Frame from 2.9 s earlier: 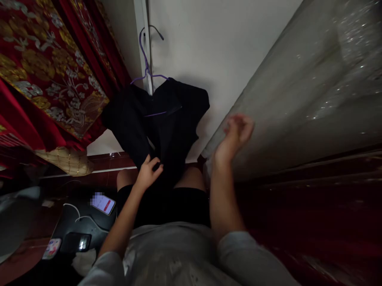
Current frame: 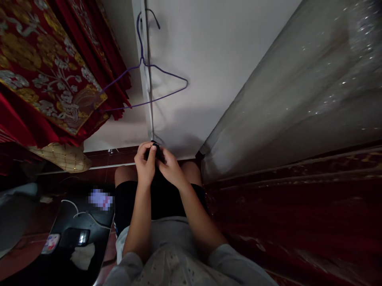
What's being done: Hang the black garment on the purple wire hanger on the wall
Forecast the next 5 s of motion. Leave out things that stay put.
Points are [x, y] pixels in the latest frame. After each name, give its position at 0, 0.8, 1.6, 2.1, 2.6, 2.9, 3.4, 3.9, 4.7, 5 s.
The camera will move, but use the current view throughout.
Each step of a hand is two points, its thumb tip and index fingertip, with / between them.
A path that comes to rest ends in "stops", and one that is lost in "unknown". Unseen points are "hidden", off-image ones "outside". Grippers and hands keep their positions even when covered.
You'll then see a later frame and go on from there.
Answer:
black garment: [158, 153] [154, 141] [165, 124] [161, 127] [142, 132] [145, 160] [145, 137] [139, 128] [153, 126] [161, 123]
purple wire hanger: [142, 68] [142, 68] [142, 68] [142, 68] [84, 58] [129, 132] [161, 79] [141, 53] [154, 59] [154, 59]
left hand: [152, 145]/[153, 146] [118, 136]/[116, 141] [107, 79]/[106, 83] [118, 79]/[113, 80] [108, 84]/[101, 91] [152, 118]/[141, 123] [120, 126]/[133, 127] [117, 141]/[116, 135] [147, 163]/[141, 156] [158, 164]/[159, 162]
right hand: [154, 159]/[151, 150] [181, 105]/[191, 112] [205, 72]/[204, 83] unknown

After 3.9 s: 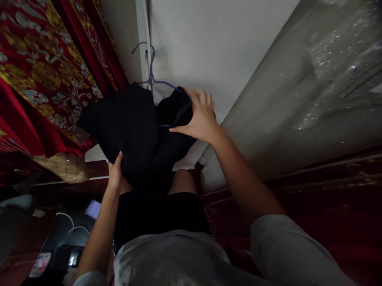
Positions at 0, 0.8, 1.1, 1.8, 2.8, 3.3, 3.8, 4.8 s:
black garment: [143, 139] [156, 137] [163, 135] [161, 134] [163, 140] [160, 126] [159, 153] [158, 154]
purple wire hanger: [151, 79] [161, 84] stops
left hand: [121, 151]/[121, 145] [150, 173]/[144, 166] [161, 174]/[161, 171] [157, 173]/[159, 172] [162, 133]/[165, 127] [105, 87]/[112, 91] [122, 155]/[129, 157] [122, 167]/[128, 168]
right hand: [169, 127]/[182, 89] [163, 165]/[167, 175] [159, 166]/[164, 175] [157, 170]/[159, 171] [166, 104]/[166, 116] [162, 132]/[163, 138] [168, 163]/[167, 165] [169, 117]/[169, 121]

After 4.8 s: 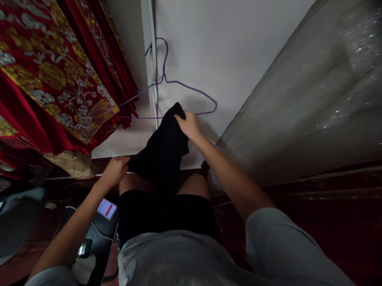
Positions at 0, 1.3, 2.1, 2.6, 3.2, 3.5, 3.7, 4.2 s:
black garment: [162, 153] [176, 136] [175, 129] [129, 185] [159, 137] [165, 137] [164, 138] [160, 134]
purple wire hanger: [164, 81] [164, 81] [179, 56] [124, 139] [136, 73] [156, 78] stops
left hand: [126, 165]/[132, 166] [125, 95]/[124, 101] [154, 70]/[163, 60] [135, 147]/[138, 150] [120, 136]/[122, 130] [154, 154]/[156, 144] [161, 165]/[160, 164] [164, 171]/[154, 157]

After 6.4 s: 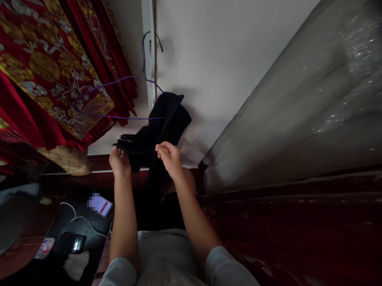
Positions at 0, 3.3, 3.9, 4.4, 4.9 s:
black garment: [154, 137] [127, 179] [157, 126] [149, 131] [152, 130]
purple wire hanger: [142, 76] [144, 119] [156, 74] stops
left hand: [118, 139]/[122, 145] [167, 112]/[156, 111] [125, 116]/[120, 106] [135, 135]/[133, 131] unknown
right hand: [156, 144]/[157, 151] [160, 122]/[157, 106] [180, 104]/[192, 67] [157, 136]/[160, 145] [157, 151]/[158, 157]

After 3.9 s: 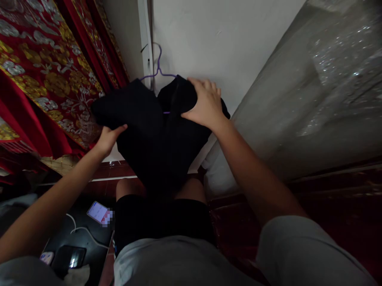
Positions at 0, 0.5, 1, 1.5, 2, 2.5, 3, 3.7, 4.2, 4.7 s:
black garment: [158, 133] [150, 138] [153, 137] [155, 134] [164, 141] [158, 142] [159, 137] [171, 148] [169, 169] [153, 156]
left hand: [128, 125]/[123, 115] [137, 142]/[135, 138] unknown
right hand: [179, 113]/[188, 81] [158, 143]/[160, 151] [158, 157]/[159, 163] [160, 144]/[160, 148] [159, 104]/[162, 112] [157, 121]/[159, 127] [168, 133]/[169, 137] [161, 149]/[154, 141] [182, 147]/[173, 145] [168, 120]/[167, 118]

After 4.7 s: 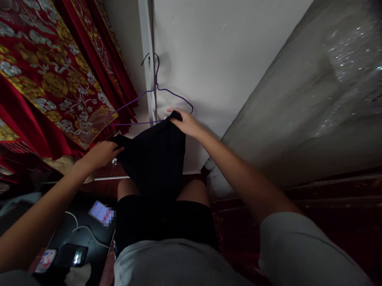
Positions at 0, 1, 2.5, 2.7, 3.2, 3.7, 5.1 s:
black garment: [154, 157] [154, 149] [171, 139] [174, 131] [168, 132] [125, 172] [158, 141]
purple wire hanger: [156, 90] [156, 90] [156, 90] [165, 61] [168, 63] [115, 133] [153, 89]
left hand: [124, 149]/[119, 155] [122, 118]/[121, 123] [130, 106]/[130, 102] [136, 81]/[139, 83] [133, 97]/[137, 92] [127, 141]/[126, 147] [158, 164]/[153, 163]
right hand: [169, 121]/[169, 118] [178, 120]/[185, 127] [214, 92]/[202, 98] unknown

